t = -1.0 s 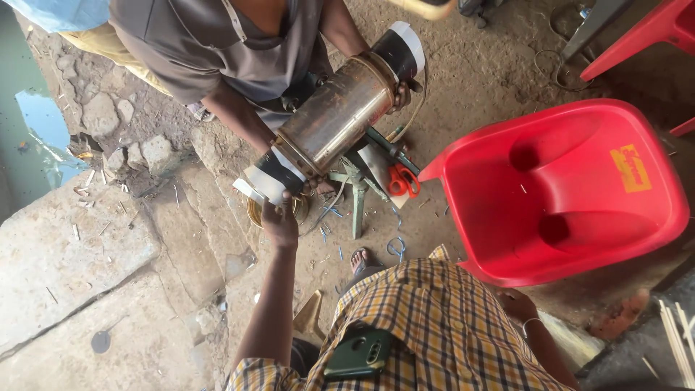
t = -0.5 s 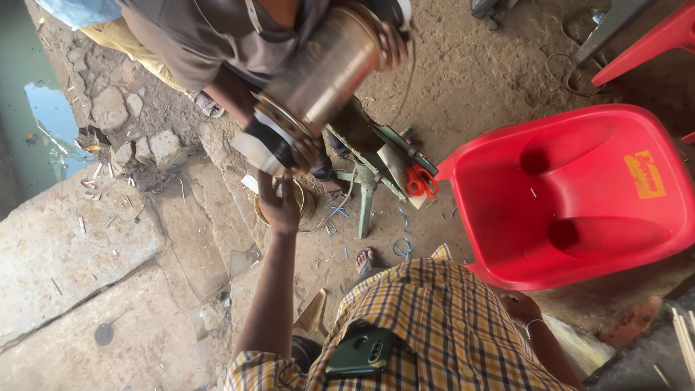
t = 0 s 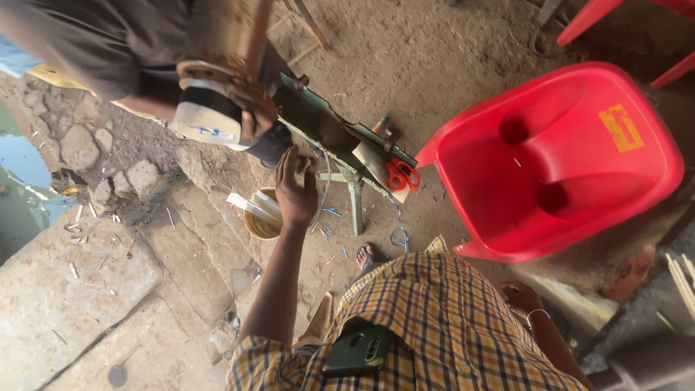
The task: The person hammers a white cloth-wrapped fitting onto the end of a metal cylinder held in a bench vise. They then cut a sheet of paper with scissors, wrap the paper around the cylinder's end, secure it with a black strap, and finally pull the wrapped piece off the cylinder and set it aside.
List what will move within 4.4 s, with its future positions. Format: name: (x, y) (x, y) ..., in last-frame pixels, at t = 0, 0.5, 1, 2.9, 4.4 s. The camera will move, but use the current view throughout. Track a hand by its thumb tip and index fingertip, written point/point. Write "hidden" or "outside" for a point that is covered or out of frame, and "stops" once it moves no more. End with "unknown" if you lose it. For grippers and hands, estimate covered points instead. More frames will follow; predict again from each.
green metal vise stand: (342, 139) (338, 133) (337, 129) (358, 97) (405, 113)
left hand: (312, 166)/(293, 145) (344, 167)/(340, 146) (332, 154)/(320, 131) (369, 68)/(364, 51) (483, 127)/(477, 101)
right hand: (491, 286)/(490, 276) (486, 291)/(485, 290) (484, 202)/(476, 207) (472, 280)/(486, 266) (515, 388)/(511, 390)

